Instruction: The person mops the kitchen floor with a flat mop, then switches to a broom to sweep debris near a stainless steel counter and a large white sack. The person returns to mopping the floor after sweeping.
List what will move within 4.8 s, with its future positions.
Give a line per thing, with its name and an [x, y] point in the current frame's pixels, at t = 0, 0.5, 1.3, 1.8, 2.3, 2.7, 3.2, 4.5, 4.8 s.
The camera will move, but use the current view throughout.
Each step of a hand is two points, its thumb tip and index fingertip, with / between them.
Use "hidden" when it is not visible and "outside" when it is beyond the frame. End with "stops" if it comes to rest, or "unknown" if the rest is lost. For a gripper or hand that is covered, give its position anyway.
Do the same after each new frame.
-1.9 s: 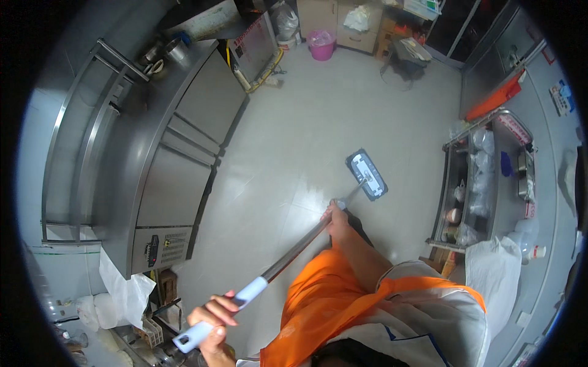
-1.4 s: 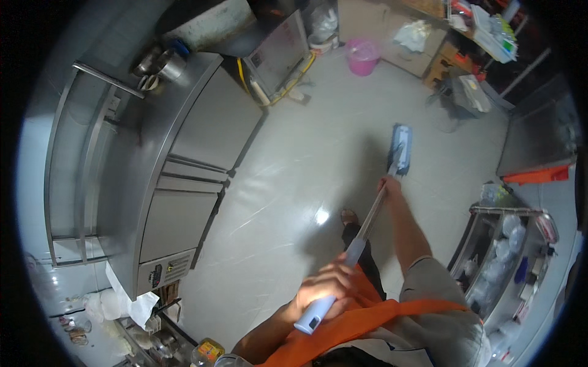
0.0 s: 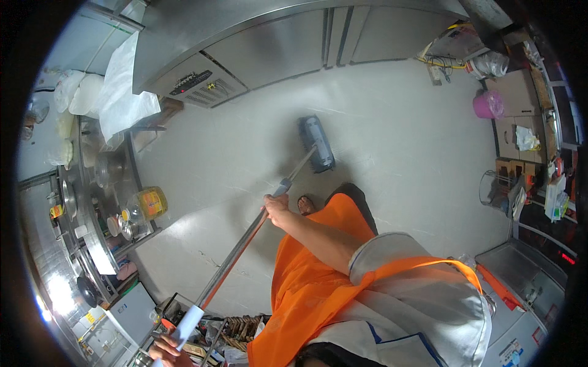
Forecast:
flat mop with blue head and metal handle: [255, 226] [367, 139] [264, 184] [258, 207] [266, 195] [228, 246] [231, 233] [214, 238] [319, 206]
left hand: [161, 350]/[164, 350] [337, 198]/[339, 188] [189, 271]/[195, 276] [200, 320]/[208, 328] [207, 294]/[220, 298] [180, 342]/[193, 345] [163, 323]/[171, 320] [122, 304]/[128, 304] [246, 272]/[253, 260]
right hand: [265, 196]/[269, 197] [380, 109]/[379, 109] [296, 151]/[299, 152] [275, 170]/[283, 161] [291, 152]/[299, 146] [251, 206]/[260, 197] [267, 181]/[273, 177] [248, 206]/[261, 198] [355, 169]/[359, 168]

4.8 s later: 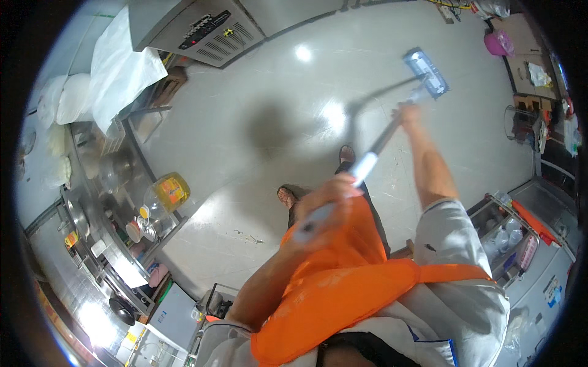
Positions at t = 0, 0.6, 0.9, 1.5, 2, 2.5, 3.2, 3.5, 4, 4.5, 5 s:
flat mop with blue head and metal handle: [384, 139] [276, 212] [272, 207] [381, 158] [253, 228] [264, 250] [276, 271] [235, 286] [189, 220] [170, 250] [150, 248]
left hand: [343, 224]/[346, 207] [194, 305]/[191, 299] [175, 284]/[175, 278] [323, 229]/[327, 218] [154, 299]/[152, 285] [188, 305]/[189, 293] [219, 338]/[220, 335] [197, 359]/[198, 353] [171, 301]/[172, 295] [156, 319]/[163, 318] [133, 328]/[143, 328]
right hand: [398, 104]/[400, 103] [296, 171]/[299, 176] [281, 166]/[275, 168] [396, 133]/[394, 134] [276, 190]/[274, 192] [317, 209]/[320, 201] [320, 213]/[317, 214] [269, 216]/[270, 216] [206, 163]/[208, 162] [182, 206]/[187, 207] [165, 190]/[168, 196]

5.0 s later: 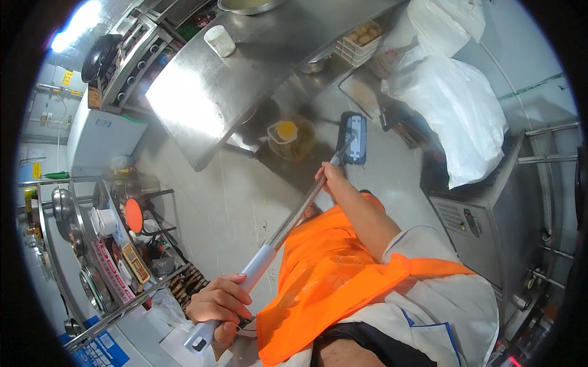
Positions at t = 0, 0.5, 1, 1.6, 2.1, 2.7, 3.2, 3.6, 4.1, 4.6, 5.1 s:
flat mop with blue head and metal handle: [300, 210] [310, 169] [316, 194] [324, 183] [317, 166] [314, 176] [330, 175] [338, 178] [340, 165] [343, 179] [345, 206]
left hand: [237, 322]/[238, 319] [325, 268]/[315, 261] [305, 306]/[304, 307] [308, 277]/[310, 276] [288, 253]/[285, 244] [290, 289]/[281, 279] [316, 270]/[309, 261] [329, 273]/[325, 265] [325, 254]/[323, 246] [348, 288]/[342, 283] [353, 323]/[347, 319]
right hand: [323, 161]/[318, 169] [305, 149]/[305, 153] [312, 166]/[313, 168] [321, 164]/[320, 165] [318, 149]/[317, 151] [316, 159]/[318, 162] [331, 154]/[332, 155] [338, 155]/[342, 156] [341, 140]/[344, 145] [335, 166]/[338, 167] [337, 185]/[338, 184]

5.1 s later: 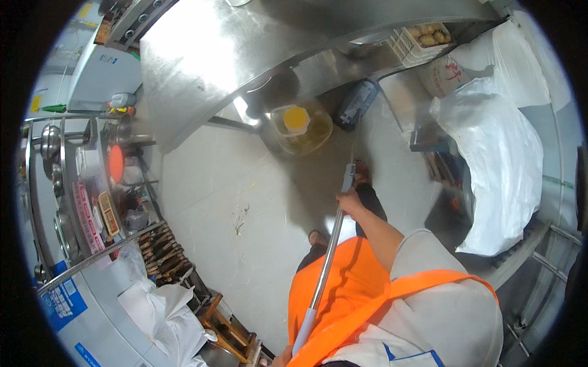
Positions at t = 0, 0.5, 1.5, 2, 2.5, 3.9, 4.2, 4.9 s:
flat mop with blue head and metal handle: [337, 228] [329, 237] [338, 223] [352, 213] [374, 185] [309, 228] [327, 225] [308, 260]
left hand: [300, 352]/[295, 345] [274, 365]/[272, 360] [272, 357]/[273, 344] [300, 341]/[298, 324] [325, 308]/[321, 292] [254, 360]/[251, 349] [295, 347]/[293, 333] outside/[261, 366]
right hand: [336, 197]/[338, 195] [333, 209]/[344, 206] [345, 187]/[355, 184] [361, 173]/[370, 170] [380, 147]/[386, 147] [319, 184]/[334, 178] [340, 167]/[341, 167] [315, 216]/[327, 210]

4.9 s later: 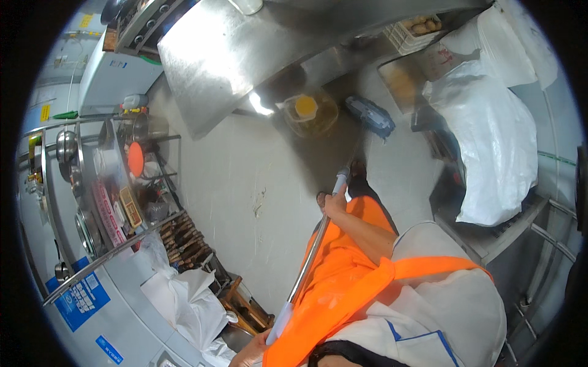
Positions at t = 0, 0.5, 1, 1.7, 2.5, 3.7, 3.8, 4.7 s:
flat mop with blue head and metal handle: [322, 229] [338, 174] [332, 208] [327, 218] [327, 178] [324, 174] stops
left hand: [282, 341]/[282, 331] [332, 303]/[329, 295] [302, 320]/[300, 311] [269, 317]/[269, 307] [287, 288]/[284, 279] [290, 290]/[287, 277] [288, 286]/[286, 271] [281, 281]/[275, 280]
right hand: [327, 193]/[337, 187] [337, 144]/[348, 132] [336, 177]/[350, 165] [342, 182]/[353, 178] [336, 144]/[340, 141] [329, 144]/[337, 137] [331, 136]/[337, 131] [325, 149]/[325, 153]

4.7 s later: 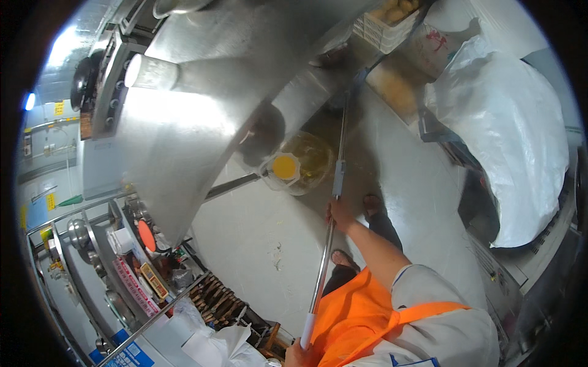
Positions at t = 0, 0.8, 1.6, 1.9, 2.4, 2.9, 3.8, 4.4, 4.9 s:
flat mop with blue head and metal handle: [331, 229] [345, 202] [357, 197] [355, 212] [342, 250] [354, 256] [330, 291] [343, 288] [333, 304]
left hand: [308, 343]/[302, 341] [316, 310]/[310, 307] [329, 302]/[324, 301] [332, 320]/[326, 320] [326, 363]/[320, 355] outside/[331, 354] outside outside/[284, 362] outside/[255, 363]
right hand: [329, 198]/[330, 202] [349, 171]/[344, 178] [360, 154]/[355, 162] [358, 174]/[356, 181] [342, 213]/[345, 217] [352, 213]/[354, 213] [344, 243]/[354, 241] [364, 233]/[372, 233] [377, 235]/[373, 238]

